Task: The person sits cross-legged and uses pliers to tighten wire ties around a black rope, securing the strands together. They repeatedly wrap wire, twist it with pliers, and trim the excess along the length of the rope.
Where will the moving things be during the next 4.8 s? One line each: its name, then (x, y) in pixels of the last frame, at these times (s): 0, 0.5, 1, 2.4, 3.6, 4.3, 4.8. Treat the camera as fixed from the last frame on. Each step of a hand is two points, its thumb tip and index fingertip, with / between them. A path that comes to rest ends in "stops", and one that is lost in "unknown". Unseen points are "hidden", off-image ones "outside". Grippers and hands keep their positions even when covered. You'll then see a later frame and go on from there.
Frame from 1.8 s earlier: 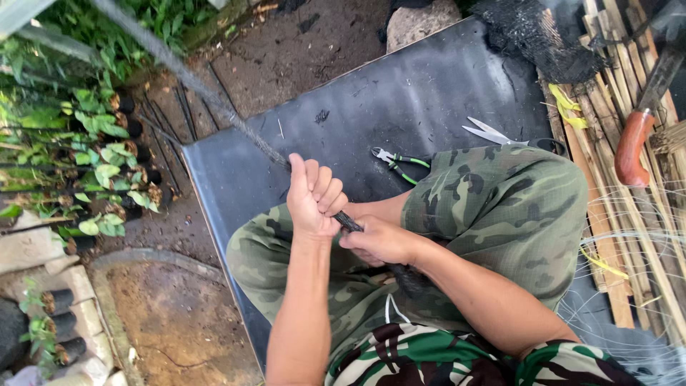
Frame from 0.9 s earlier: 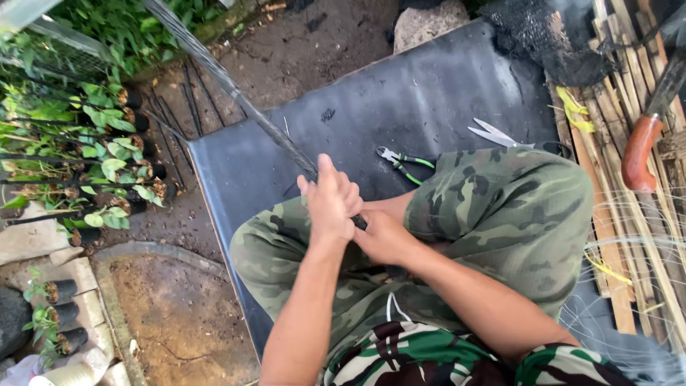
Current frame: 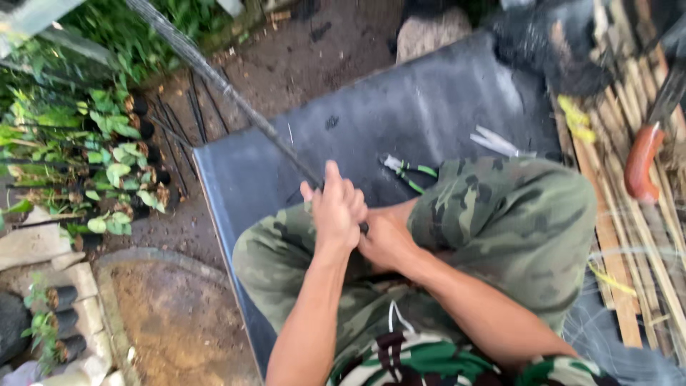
twisted black netting rope: (268, 131) (262, 135) (246, 140) (196, 211) (350, 228) (350, 225) (361, 243)
left hand: (323, 159)/(331, 190) (324, 164)/(335, 198) (319, 170)/(321, 185) (260, 192)/(294, 220) (342, 241)/(345, 227) (343, 239)/(344, 236) (361, 253)/(362, 250)
right hand: (356, 223)/(357, 211) (350, 229)/(351, 219) (350, 227)/(355, 220) (340, 236)/(336, 219) (379, 213)/(372, 184) (393, 230)/(393, 223) (377, 244)/(354, 206)

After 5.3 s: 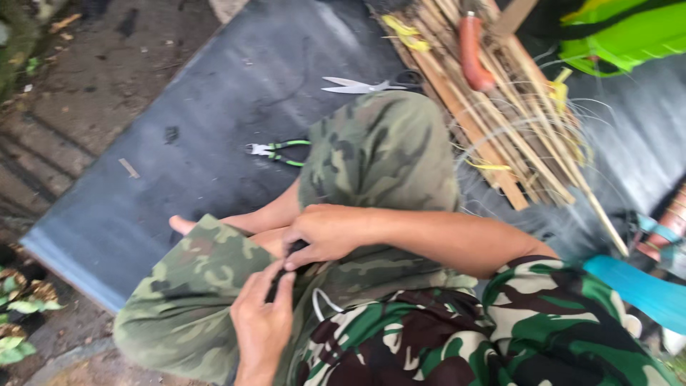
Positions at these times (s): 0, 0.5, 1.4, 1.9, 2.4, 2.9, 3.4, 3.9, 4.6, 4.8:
twisted black netting rope: (281, 273) (270, 247) (283, 244) (298, 259) (232, 263) (210, 246) (279, 256) (336, 255) (347, 262) (350, 259)
left hand: (287, 276)/(280, 262) (268, 267)/(263, 253) (279, 264)/(279, 248) (295, 284)/(295, 268) (237, 285)/(239, 272) (213, 263)/(210, 246) (280, 274)/(279, 255) (332, 279)/(333, 259) (344, 280)/(339, 262) (345, 279)/(339, 260)
right hand: (290, 268)/(289, 255) (285, 310)/(263, 279) (263, 349)/(248, 332) (291, 324)/(279, 307) (473, 203)/(472, 172) (507, 276)/(491, 260) (447, 214)/(443, 202) (355, 250)/(345, 244) (362, 259)/(355, 253) (362, 260)/(358, 256)

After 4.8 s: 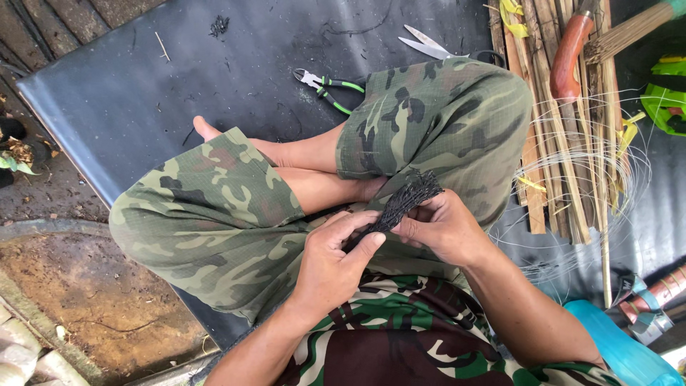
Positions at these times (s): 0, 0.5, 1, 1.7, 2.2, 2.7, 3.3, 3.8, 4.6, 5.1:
twisted black netting rope: (386, 220) (378, 210) (378, 208) (382, 205) (377, 203) (376, 199) (360, 196) (356, 195) (349, 194) (350, 187)
green and black pliers: (327, 87) (327, 87) (327, 87) (327, 87) (327, 87) (327, 87) (327, 87) (327, 87) (332, 94) (367, 47)
piece of thin silver wire: hidden hidden (380, 213) hidden hidden hidden hidden hidden (409, 226) (418, 223)
left hand: (381, 237)/(379, 217) (375, 224)/(371, 202) (373, 219)/(372, 199) (376, 217)/(379, 209) (375, 216)/(375, 212) (370, 212)/(376, 210) (365, 210)/(369, 212) (357, 211)/(358, 216) (351, 208)/(353, 212) (352, 199)/(356, 203)
right hand: (395, 224)/(391, 219) (387, 222)/(410, 216) (387, 219)/(392, 215) (390, 218)/(395, 213) (384, 214)/(389, 219) (383, 208)/(382, 206) (368, 189)/(379, 201) (364, 222)/(369, 211) (340, 113)/(347, 78) (370, 42)/(358, 35)

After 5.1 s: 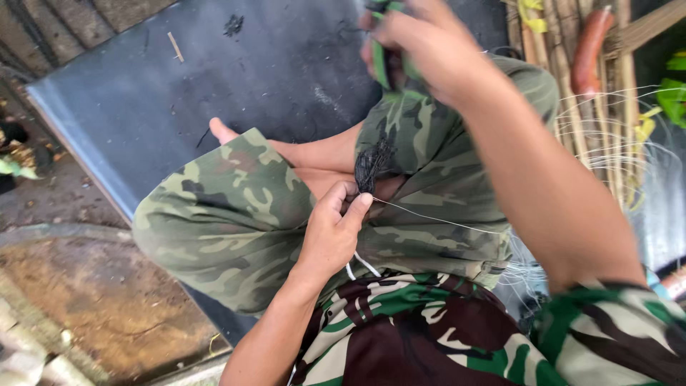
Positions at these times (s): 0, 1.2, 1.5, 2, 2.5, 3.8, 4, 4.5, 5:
twisted black netting rope: (364, 184) (393, 173) (392, 171) (392, 170) (388, 167) (350, 170) (350, 170) (343, 168) (336, 185)
green and black pliers: (386, 43) (414, 229) (412, 227) (413, 227) (418, 226) (396, 189) (396, 189) (390, 198) (384, 222)
piece of thin silver wire: (434, 219) (449, 209) (449, 208) (451, 208) (451, 209) hidden hidden hidden hidden
left hand: (368, 196)/(370, 200) (395, 181)/(387, 179) (395, 179)/(388, 177) (396, 179)/(388, 177) (389, 172)/(388, 170) (350, 177)/(358, 189) (351, 178)/(359, 190) (347, 175)/(354, 185) (339, 190)/(332, 196)
right hand: (388, 39)/(375, 32) (406, 242)/(403, 256) (404, 241)/(403, 255) (403, 239)/(399, 255) (397, 240)/(403, 258) (400, 201)/(402, 158) (400, 199)/(401, 159) (380, 201)/(391, 178) (374, 253)/(376, 233)

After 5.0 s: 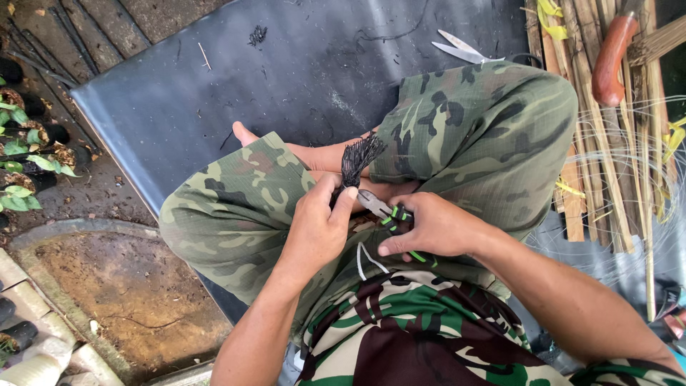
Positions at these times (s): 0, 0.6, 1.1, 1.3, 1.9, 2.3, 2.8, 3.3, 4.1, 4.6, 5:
twisted black netting rope: (349, 182) (344, 193) (342, 196) (343, 198) (347, 196) (338, 198) (343, 197) (349, 198) stops
green and black pliers: (394, 220) (388, 220) (387, 215) (390, 219) (388, 236) (381, 226) (391, 225) (393, 226) (396, 230) (393, 227) (391, 233)
piece of thin silver wire: hidden hidden hidden hidden hidden (339, 200) (346, 200) (351, 202) stops
left hand: (351, 187)/(345, 192) (344, 200)/(341, 201) (343, 202)/(340, 204) (345, 204)/(350, 205) (349, 204)/(354, 207) (347, 207)/(347, 199) (346, 204)/(344, 195) (350, 207)/(345, 190) stops
right hand: (385, 251)/(389, 231) (389, 239)/(382, 202) (392, 232)/(387, 205) (389, 248)/(385, 219) (388, 261)/(376, 254) (390, 235)/(369, 218) (393, 260)/(385, 239) (401, 251)/(393, 217) (396, 264)/(404, 253) (396, 250)/(393, 217) (406, 237)/(391, 256)

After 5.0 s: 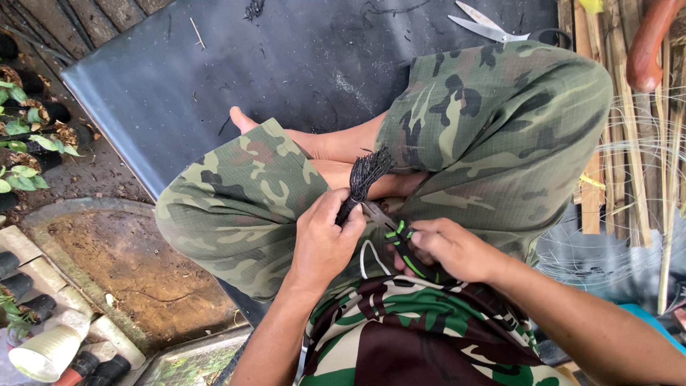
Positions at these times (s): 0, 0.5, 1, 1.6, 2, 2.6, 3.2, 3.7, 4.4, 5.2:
twisted black netting rope: (356, 196) (357, 195) (358, 194) (358, 193) (365, 196) (362, 197) (361, 196) (363, 196) (363, 198) (338, 201)
green and black pliers: (398, 233) (401, 228) (403, 225) (404, 216) (407, 220) (402, 232) (397, 229) (401, 233) (402, 225) (413, 228)
piece of thin silver wire: (358, 200) (361, 200) (362, 199) (362, 200) (363, 202) (364, 205) (364, 203) (364, 202) (364, 204) (338, 205)
left hand: (357, 209)/(351, 194) (357, 201)/(353, 193) (358, 200)/(354, 194) (359, 201)/(354, 195) (361, 205)/(358, 201) (353, 205)/(360, 203) (354, 203)/(361, 201) (354, 203)/(361, 200) (355, 204)/(361, 203) (349, 211)/(341, 212)
right hand: (413, 238)/(397, 255) (407, 263)/(407, 226) (407, 261)/(406, 233) (416, 244)/(420, 196) (410, 242)/(405, 221) (403, 260)/(402, 226) (408, 242)/(394, 241) (401, 261)/(394, 255) (406, 246)/(411, 225) (423, 246)/(413, 213)

